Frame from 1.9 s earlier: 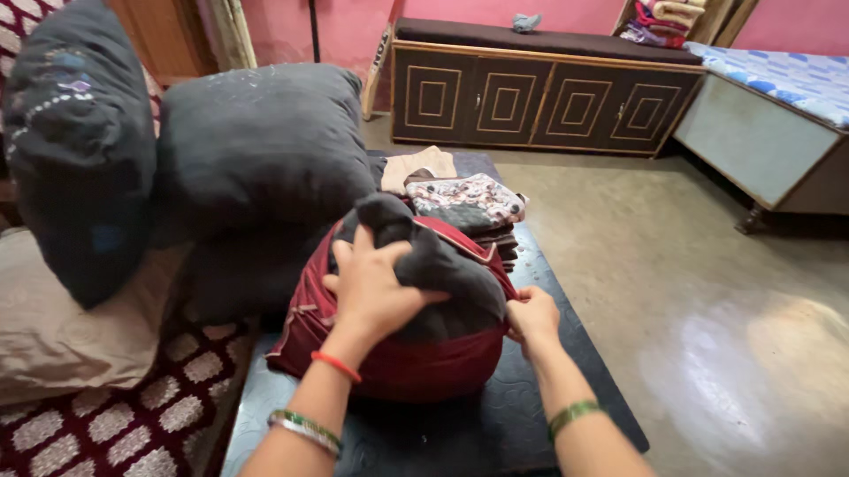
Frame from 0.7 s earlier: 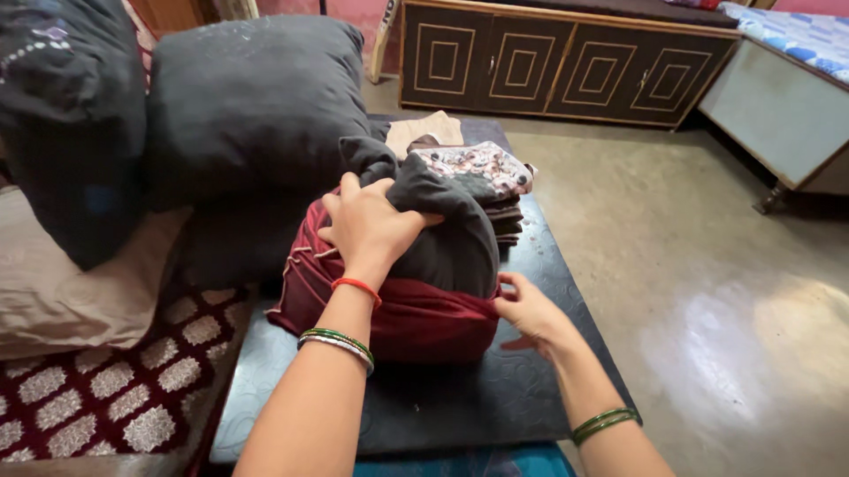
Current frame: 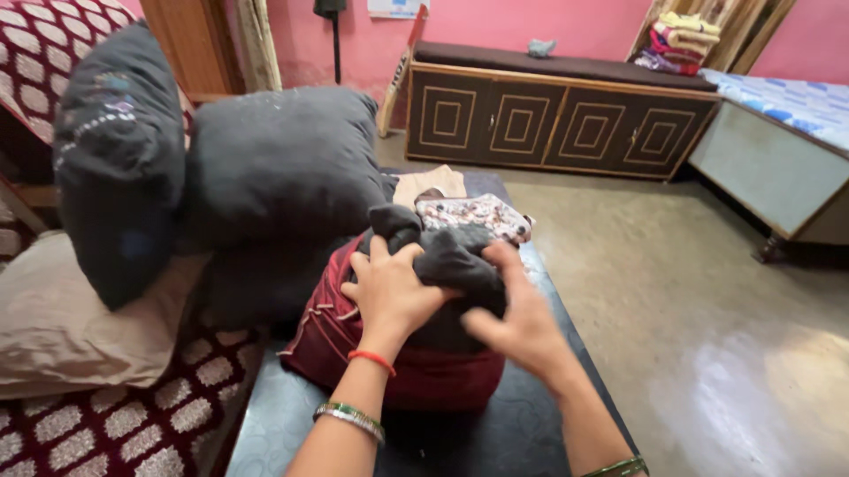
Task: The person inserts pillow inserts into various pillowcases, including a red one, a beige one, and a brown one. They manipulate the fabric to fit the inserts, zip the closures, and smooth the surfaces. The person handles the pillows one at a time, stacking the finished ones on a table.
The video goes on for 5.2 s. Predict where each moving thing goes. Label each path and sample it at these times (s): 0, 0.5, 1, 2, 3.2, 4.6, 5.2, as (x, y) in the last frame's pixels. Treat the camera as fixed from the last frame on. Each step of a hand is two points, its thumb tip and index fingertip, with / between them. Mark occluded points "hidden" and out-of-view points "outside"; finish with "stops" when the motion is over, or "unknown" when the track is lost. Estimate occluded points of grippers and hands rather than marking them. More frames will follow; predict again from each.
plain dark grey pillow insert: (451, 285) (418, 310) (406, 282) (423, 263) (464, 277) (450, 353) (475, 327)
red pillowcase: (405, 371) (390, 373) (400, 358) (410, 340) (443, 397) (410, 427) (413, 400)
left hand: (461, 295)/(427, 255) (435, 295)/(388, 224) (338, 269)/(344, 262) (344, 271)/(356, 254) (447, 391)/(403, 378) (377, 255)/(369, 257) (363, 249)/(364, 271)
right hand: (478, 314)/(501, 248) (404, 323)/(386, 210) (401, 289)/(410, 248) (444, 266)/(460, 243) (482, 211)/(503, 197) (445, 319)/(469, 287) (497, 294)/(510, 259)

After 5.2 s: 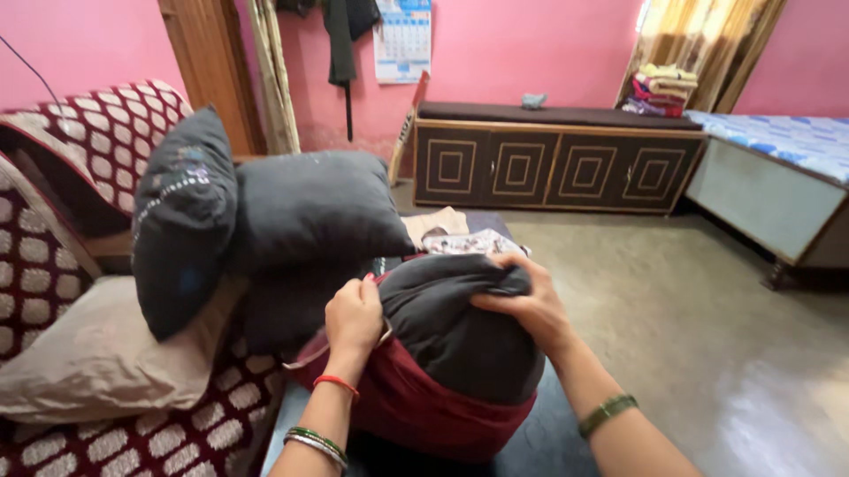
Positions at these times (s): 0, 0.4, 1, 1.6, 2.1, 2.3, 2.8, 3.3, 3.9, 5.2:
plain dark grey pillow insert: (458, 331) (484, 339) (448, 358) (473, 343) (451, 345) (463, 342) (467, 352) (458, 364) (431, 360) (428, 343)
red pillowcase: (411, 404) (353, 344) (353, 369) (373, 356) (330, 332) (354, 331) (365, 343) (347, 347) (302, 348) (323, 351)
left hand: (368, 275)/(369, 294) (425, 260)/(416, 278) (366, 258)/(352, 266) (321, 238)/(309, 267) (154, 253)/(144, 253) (217, 266)/(193, 265) (373, 256)/(350, 251) (312, 259)/(295, 278) (248, 271)/(238, 294) (354, 256)/(352, 259)
right hand: (474, 303)/(484, 277) (466, 310)/(490, 224) (422, 329)/(435, 289) (440, 327)/(442, 274) (442, 322)/(439, 280) (457, 325)/(458, 288) (432, 337)/(433, 269) (418, 343)/(443, 296) (416, 354)/(443, 314) (377, 329)/(401, 298)

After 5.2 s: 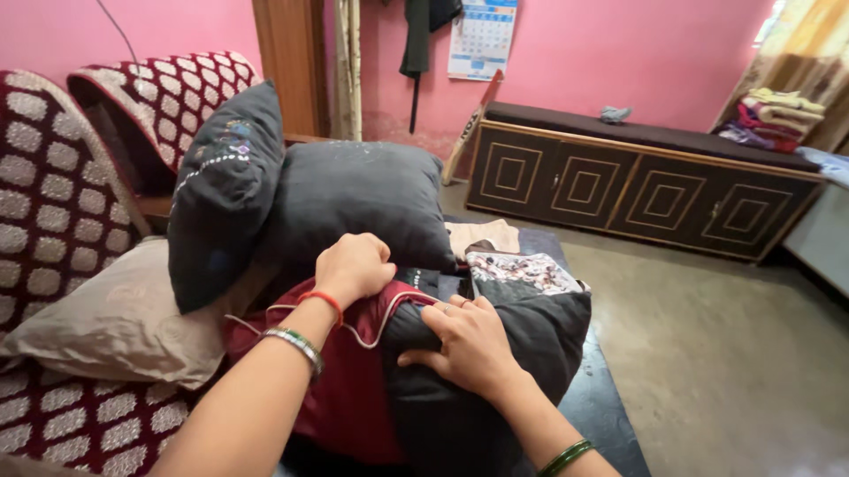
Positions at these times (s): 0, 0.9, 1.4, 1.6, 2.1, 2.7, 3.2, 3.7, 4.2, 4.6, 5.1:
plain dark grey pillow insert: (458, 391) (466, 397) (471, 411) (461, 429) (465, 420) (460, 411) (451, 411) (450, 394) (460, 359) (470, 323) (441, 268)
red pillowcase: (338, 371) (345, 394) (340, 417) (345, 438) (321, 431) (314, 414) (307, 403) (305, 417) (313, 409) (325, 385) (313, 390)
left hand: (388, 267)/(386, 270) (422, 287)/(421, 278) (389, 280)/(386, 276) (400, 286)/(398, 290) (346, 291)/(347, 278) (332, 318)/(330, 313) (324, 295)/(333, 281) (325, 300)/(311, 301) (302, 357)/(303, 350) (318, 375)/(315, 375) (279, 232)/(318, 251)
right hand: (401, 363)/(434, 329) (403, 359)/(434, 326) (408, 377)/(443, 341) (412, 403)/(456, 308) (365, 398)/(393, 320) (359, 386)/(390, 317) (371, 391)/(392, 329) (389, 385)/(416, 327) (475, 335)/(516, 267) (534, 283)/(545, 261) (553, 235)/(544, 253)

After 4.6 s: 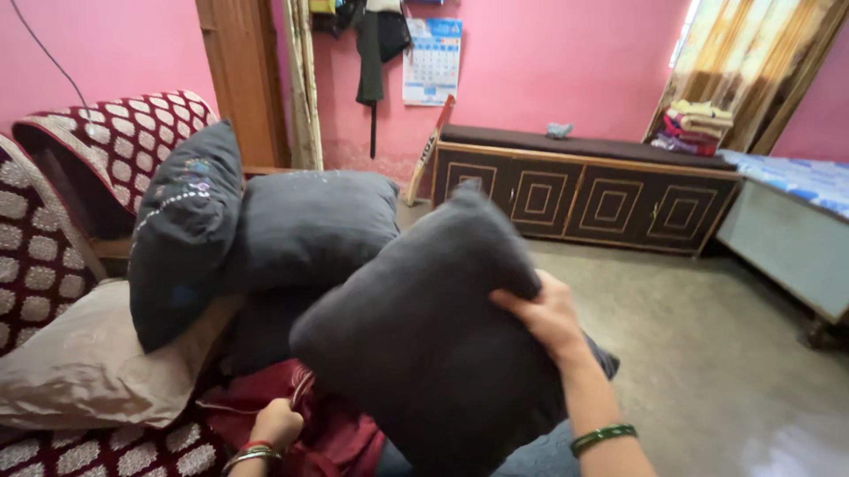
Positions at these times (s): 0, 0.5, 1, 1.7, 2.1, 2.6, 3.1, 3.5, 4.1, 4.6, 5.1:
plain dark grey pillow insert: (438, 338) (412, 288) (74, 359) (14, 372) (196, 423) stops
red pillowcase: (305, 417) (293, 420) (293, 420) (293, 420) (276, 438) (321, 440) (344, 364) (390, 326) (464, 306) (466, 452) (461, 445)
left hand: (297, 408)/(294, 409) (252, 267)/(291, 283) outside outside (140, 363)/(93, 323) outside/(288, 464) (236, 327)/(259, 317) (259, 208)/(268, 178) (290, 219)/(304, 212) (339, 440)/(357, 445) (373, 382)/(359, 377)
right hand: (493, 295)/(502, 275) (505, 251)/(501, 268) (139, 323)/(189, 277) (151, 380)/(176, 353) (314, 337)/(319, 340) (404, 412)/(405, 404) (476, 303)/(479, 298) (579, 274)/(572, 241) (680, 266)/(671, 260) (631, 457)/(620, 457) (559, 386)/(572, 382)

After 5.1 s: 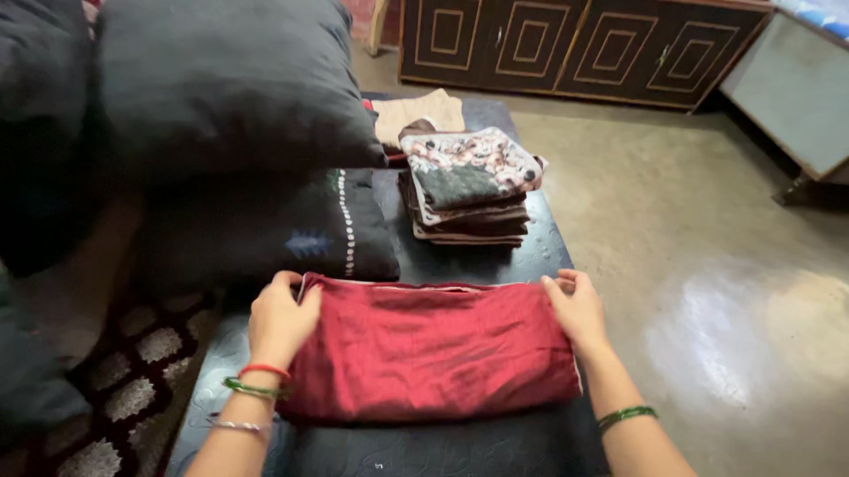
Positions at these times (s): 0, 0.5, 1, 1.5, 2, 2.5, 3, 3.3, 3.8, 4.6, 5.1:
red pillowcase: (431, 351) (460, 348) (469, 350) (419, 339) (393, 323) (401, 330) (422, 330) (429, 337) (437, 296) (495, 123) (431, 103)
left hand: (318, 287)/(300, 280) (443, 340)/(421, 298) (463, 340)/(440, 297) (411, 306)/(406, 291) (359, 321)/(328, 274) (400, 331)/(381, 287) (392, 328)/(379, 303) (397, 320)/(398, 286) (409, 299)/(389, 294) (440, 127)/(439, 91) (408, 87)/(380, 59)
right hand: (547, 278)/(560, 272) (497, 340)/(518, 302) (562, 349)/(598, 331) (434, 322)/(446, 294) (407, 321)/(424, 285) (403, 356)/(425, 309) (421, 350)/(443, 348) (454, 330)/(487, 281) (461, 303)/(440, 282) (549, 122)/(545, 95) (470, 97)/(483, 78)

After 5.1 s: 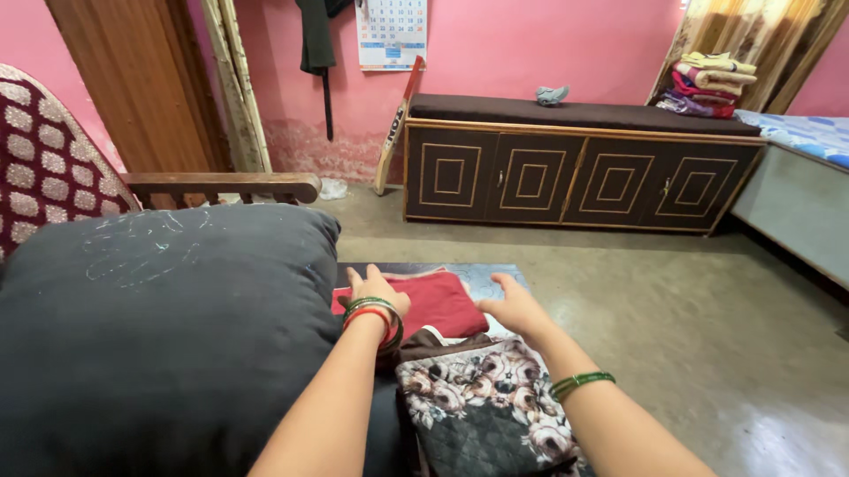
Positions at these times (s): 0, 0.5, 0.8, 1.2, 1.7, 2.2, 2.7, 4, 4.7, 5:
red pillowcase: (431, 305) (426, 327) stops
left hand: (402, 296)/(370, 263) (445, 307)/(437, 239) (316, 430)/(308, 278) outside outside outside outside outside unknown
right hand: (477, 302)/(490, 273) (453, 287)/(474, 248) (327, 334)/(347, 273) outside outside outside outside outside unknown

